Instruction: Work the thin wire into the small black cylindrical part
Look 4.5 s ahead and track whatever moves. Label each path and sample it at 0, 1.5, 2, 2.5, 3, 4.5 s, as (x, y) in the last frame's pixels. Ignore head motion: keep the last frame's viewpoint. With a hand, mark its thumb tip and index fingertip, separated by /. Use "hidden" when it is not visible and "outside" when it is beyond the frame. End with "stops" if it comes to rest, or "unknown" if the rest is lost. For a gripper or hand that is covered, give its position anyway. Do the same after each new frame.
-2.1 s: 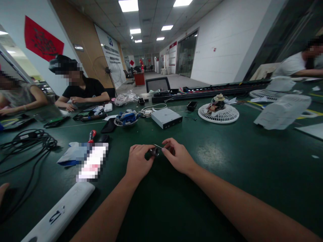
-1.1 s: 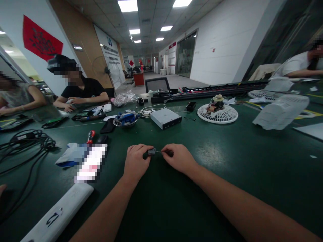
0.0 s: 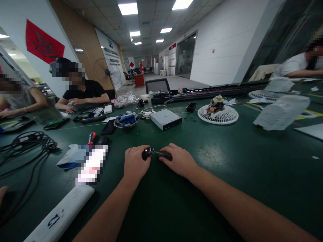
small black cylindrical part: (148, 153) (150, 155) (153, 157) (153, 158) (153, 158) (151, 161)
small black screwdriver with thin metal shaft: (164, 155) (167, 155) (167, 154) (167, 154) (167, 155) (163, 163)
left hand: (149, 154)/(150, 148) (150, 156)/(153, 149) (154, 159)/(157, 152) (154, 159)/(158, 153) (155, 159)/(159, 153) (153, 160)/(155, 159)
right hand: (161, 158)/(161, 153) (164, 156)/(163, 155) (161, 155)/(159, 154) (160, 156)/(160, 154) (161, 156)/(160, 156) (160, 163)/(156, 162)

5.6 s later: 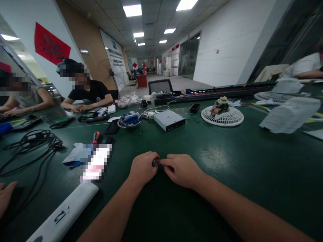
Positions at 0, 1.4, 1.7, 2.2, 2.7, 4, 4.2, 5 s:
small black cylindrical part: (155, 162) (150, 155) (151, 156) (157, 158) (157, 158) (159, 164) (155, 159) (154, 159)
small black screwdriver with thin metal shaft: (169, 167) (178, 170) (169, 160) (170, 155) (171, 155) (167, 161) (168, 158) (170, 160)
left hand: (156, 162)/(158, 161) (150, 158)/(151, 148) (150, 157)/(152, 148) (159, 159)/(161, 152) (161, 160)/(160, 152) (160, 165)/(164, 160) (158, 160)/(156, 154) (157, 159)/(157, 156)
right hand: (165, 167)/(159, 165) (172, 176)/(180, 170) (168, 162)/(165, 159) (163, 156)/(161, 155) (163, 157)/(162, 152) (163, 165)/(165, 162) (164, 160)/(163, 156) (166, 160)/(164, 160)

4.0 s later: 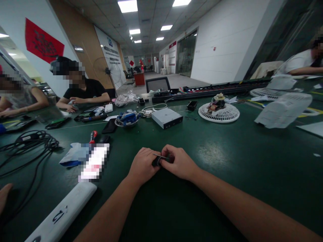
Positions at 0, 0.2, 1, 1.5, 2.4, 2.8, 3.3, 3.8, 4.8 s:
small black cylindrical part: (157, 161) (153, 156) (152, 157) (152, 156) (150, 155) (150, 154) (154, 156) (156, 158) (157, 159)
left hand: (158, 162)/(161, 157) (156, 157)/(154, 151) (155, 156)/(155, 153) (152, 157)/(155, 153) (151, 155)/(152, 153) (152, 154)/(153, 151) (156, 158)/(156, 155) (161, 161)/(161, 156) (157, 160)/(160, 156)
right hand: (161, 161)/(162, 159) (161, 157)/(161, 153) (164, 157)/(162, 157) (163, 159)/(160, 159) (166, 154)/(167, 157) (160, 161)/(167, 160) (161, 157)/(164, 157) stops

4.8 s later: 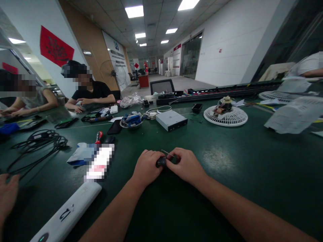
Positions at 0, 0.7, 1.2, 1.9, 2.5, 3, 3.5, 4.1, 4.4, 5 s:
small black cylindrical part: (161, 162) (160, 161) (160, 162) (160, 161) (160, 161) (160, 162) (159, 159) (151, 154) (154, 156) (155, 156)
left hand: (161, 163)/(164, 159) (160, 162)/(164, 157) (159, 163)/(163, 159) (160, 162)/(163, 158) (161, 162)/(164, 159) (160, 163)/(165, 160) (157, 161)/(162, 155) (151, 156)/(151, 151) (154, 158)/(155, 154) (153, 157)/(155, 154)

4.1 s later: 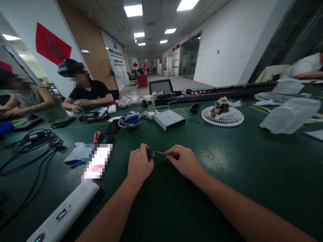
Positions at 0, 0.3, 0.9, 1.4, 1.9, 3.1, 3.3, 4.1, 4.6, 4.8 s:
small black cylindrical part: (150, 153) (153, 156) (154, 156) (150, 153) (152, 155) (156, 155) (156, 155) (155, 155) (158, 156) (157, 156)
small black screwdriver with thin metal shaft: (170, 155) (170, 156) (170, 159) (171, 153) (167, 161) (169, 161) (168, 161) (169, 159) (173, 151) (173, 152)
left hand: (149, 156)/(149, 150) (153, 158)/(153, 153) (151, 156)/(154, 154) (150, 155)/(152, 150) (151, 158)/(153, 153) (157, 159)/(156, 154) (157, 158)/(156, 153) (156, 156)/(156, 151) (160, 159)/(161, 151) (160, 157)/(160, 150)
right hand: (168, 156)/(164, 155) (168, 157)/(163, 156) (167, 160)/(163, 160) (170, 154)/(165, 153) (164, 163)/(159, 160) (162, 162)/(161, 155) (163, 162)/(159, 154) (165, 159)/(164, 156) (166, 150)/(163, 147) (165, 152)/(162, 151)

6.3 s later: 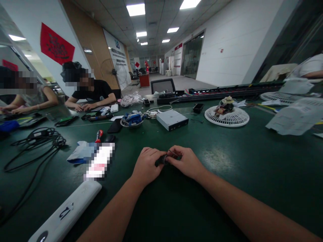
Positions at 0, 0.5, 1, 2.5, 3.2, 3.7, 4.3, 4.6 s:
small black cylindrical part: (160, 160) (159, 156) (156, 154) (154, 153) (156, 154) (160, 156) (161, 158) (162, 159)
left hand: (163, 162)/(167, 155) (159, 158)/(162, 153) (156, 155)/(159, 149) (154, 154)/(156, 148) (156, 157)/(159, 151) (159, 159)/(162, 153) (164, 160)/(166, 153) (161, 161)/(167, 156)
right hand: (167, 158)/(167, 158) (168, 155)/(167, 151) (170, 154)/(165, 152) (168, 161)/(168, 158) (168, 156)/(166, 154) (168, 154)/(164, 152) (167, 156)/(167, 157) (167, 159)/(167, 160)

